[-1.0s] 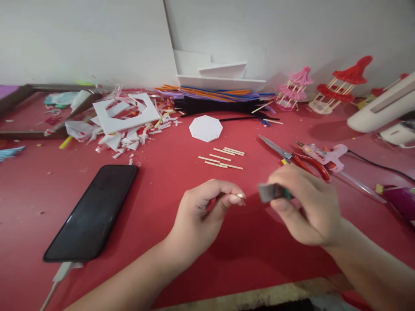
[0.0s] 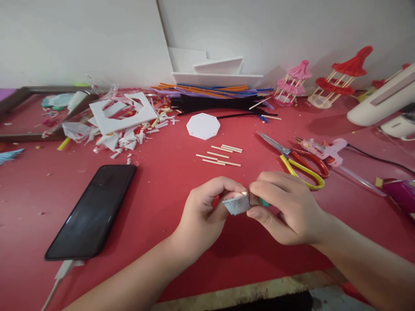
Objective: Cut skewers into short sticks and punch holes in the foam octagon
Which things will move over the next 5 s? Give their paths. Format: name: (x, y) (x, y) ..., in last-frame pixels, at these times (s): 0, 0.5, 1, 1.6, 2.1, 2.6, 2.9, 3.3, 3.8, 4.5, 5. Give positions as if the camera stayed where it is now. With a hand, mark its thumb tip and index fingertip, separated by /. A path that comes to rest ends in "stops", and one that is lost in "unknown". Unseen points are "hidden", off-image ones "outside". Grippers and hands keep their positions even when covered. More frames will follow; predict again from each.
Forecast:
craft knife with teal handle: (255, 200) (255, 201) (257, 203) (258, 204) (259, 206) (275, 183) (259, 201) (257, 203) (259, 208) (266, 176) (257, 204)
short wooden skewer stick: (243, 194) (244, 194) (245, 196) (245, 197) (246, 200) (241, 195) (243, 193) (245, 196) (247, 200) (253, 217) (243, 196)
left hand: (236, 198)/(244, 200) (237, 197)/(245, 200) (241, 196)/(247, 202) (242, 196)/(247, 205) (242, 200)/(248, 207) (237, 195)/(243, 206) (235, 198)/(245, 202) (241, 198)/(248, 204) (243, 200)/(249, 210) (245, 207)/(252, 222) (233, 199)/(244, 207)
right hand: (247, 212)/(259, 209) (248, 213)/(261, 211) (250, 214)/(262, 212) (250, 216)/(265, 215) (250, 220)/(269, 218) (266, 187)/(271, 189) (249, 212)/(263, 209) (249, 216)/(266, 212) (250, 223)/(271, 218) (257, 188)/(268, 193) (249, 214)/(260, 214)

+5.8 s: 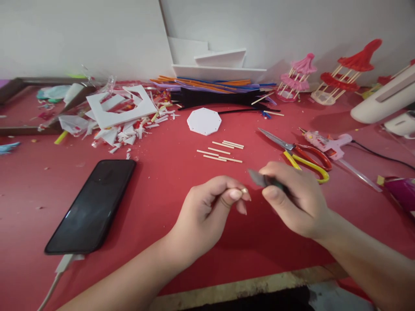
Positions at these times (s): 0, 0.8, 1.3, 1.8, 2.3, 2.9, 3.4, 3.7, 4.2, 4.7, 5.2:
craft knife with teal handle: (270, 182) (276, 217) (285, 207) (292, 213) (262, 199) (259, 202) (260, 202) (260, 202) (259, 203) (262, 209) (260, 203)
short wooden skewer stick: (243, 191) (240, 204) (238, 190) (251, 195) (246, 192) (247, 193) (247, 194) (248, 194) (248, 195) (249, 200) (246, 196)
left hand: (240, 190)/(246, 204) (245, 186)/(255, 199) (243, 186)/(236, 188) (254, 200)/(252, 196) (239, 197)/(247, 196) (239, 200)/(247, 198) (239, 203)/(247, 199) (241, 202)/(247, 198) (239, 203)/(248, 197) (245, 201)/(248, 205) (240, 201)/(248, 208)
right hand: (260, 192)/(264, 193) (243, 228)/(240, 184) (251, 204)/(249, 178) (257, 194)/(259, 197) (255, 212)/(254, 199) (250, 214)/(265, 211) (252, 214)/(268, 212) (251, 214)/(267, 213) (252, 214)/(271, 214) (253, 220)/(275, 218) (256, 204)/(273, 206)

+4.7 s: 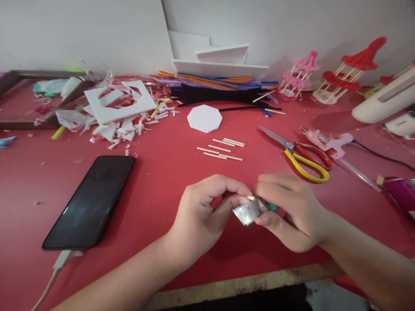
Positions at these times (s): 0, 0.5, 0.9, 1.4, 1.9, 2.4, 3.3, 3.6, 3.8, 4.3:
craft knife with teal handle: (263, 206) (261, 201) (257, 182) (258, 196) (258, 199) (261, 202) (261, 202) (261, 203) (260, 204) (259, 196)
short wooden skewer stick: (250, 198) (246, 194) (243, 191) (246, 189) (247, 192) (249, 195) (249, 194) (248, 195) (247, 197) (243, 189)
left hand: (245, 199)/(249, 202) (240, 198)/(249, 206) (239, 189)/(243, 194) (228, 195)/(245, 194) (239, 193)/(249, 200) (244, 193)/(250, 202) (242, 194)/(248, 200) (240, 195)/(247, 203) (239, 199)/(248, 209) (230, 189)/(242, 196)
right hand: (253, 218)/(276, 216) (257, 201)/(274, 203) (255, 193)/(253, 190) (252, 207)/(261, 206) (252, 211)/(267, 210) (254, 215)/(271, 215) (254, 213)/(271, 214) (254, 216)/(273, 216) (253, 211)/(272, 213) (253, 206)/(264, 208)

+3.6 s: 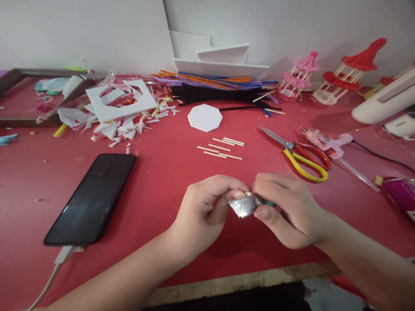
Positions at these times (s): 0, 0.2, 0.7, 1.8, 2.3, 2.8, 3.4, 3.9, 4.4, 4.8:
craft knife with teal handle: (259, 201) (258, 202) (258, 195) (259, 201) (263, 184) (279, 198) (274, 213) (281, 212) (295, 218) (300, 212)
short wooden skewer stick: (247, 194) (246, 195) (242, 188) (247, 194) (255, 207) (237, 194) (245, 203) (248, 204) (240, 188) (253, 193)
left hand: (239, 193)/(245, 201) (237, 197)/(246, 207) (229, 187)/(240, 194) (235, 195)/(245, 202) (241, 200)/(251, 211) (242, 180)/(247, 191) (246, 184)/(255, 192) (257, 197)/(264, 196) (244, 184)/(239, 184) (251, 192)/(251, 190)
right hand: (252, 213)/(271, 214) (251, 209)/(270, 211) (252, 204)/(262, 206) (252, 213)/(270, 213) (260, 192)/(266, 198) (245, 227)/(249, 172) (244, 223)/(243, 183) (247, 224)/(246, 187) (255, 202)/(259, 199) (263, 196)/(262, 197)

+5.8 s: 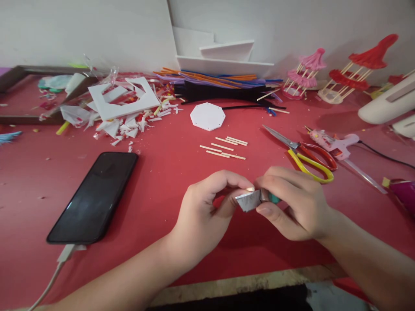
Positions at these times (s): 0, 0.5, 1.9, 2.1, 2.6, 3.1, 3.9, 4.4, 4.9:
craft knife with teal handle: (265, 196) (266, 197) (266, 203) (292, 168) (265, 197) (265, 200) (265, 203) (274, 190) (266, 205)
short wooden skewer stick: (250, 189) (252, 190) (254, 196) (254, 201) (252, 192) (252, 193) (252, 196) stops
left hand: (235, 196)/(250, 194) (236, 198)/(253, 194) (243, 201)/(257, 212) (243, 199)/(258, 209) (230, 198)/(254, 198) (238, 198)/(253, 200) (237, 198)/(250, 205) (240, 193)/(251, 202) (245, 197)/(254, 203)
right hand: (257, 207)/(259, 199) (258, 208)/(259, 201) (260, 205)/(273, 207) (284, 176)/(281, 181) (257, 211)/(270, 208) (258, 211)/(276, 212) (257, 217)/(278, 214) (272, 199)/(278, 201) (261, 216)/(279, 216)

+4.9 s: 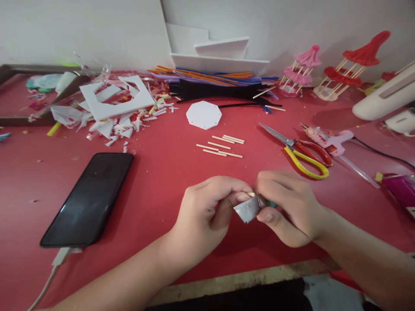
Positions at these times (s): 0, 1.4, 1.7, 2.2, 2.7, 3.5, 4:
craft knife with teal handle: (262, 202) (291, 162) (276, 196) (278, 213) (280, 201) (264, 150) (257, 139)
short wooden skewer stick: (250, 194) (240, 185) (235, 191) (244, 201) (245, 195) (237, 190) (231, 181)
left hand: (242, 195)/(250, 201) (236, 188)/(247, 195) (239, 178)/(244, 185) (249, 183)/(256, 192) (250, 188)/(254, 185) (245, 181)/(241, 183) (235, 172)/(235, 174)
right hand: (257, 214)/(275, 213) (288, 169)/(279, 173) (244, 228)/(250, 166) (244, 220)/(245, 178) (250, 212)/(254, 162) (256, 155)/(254, 145) (258, 155)/(250, 158)

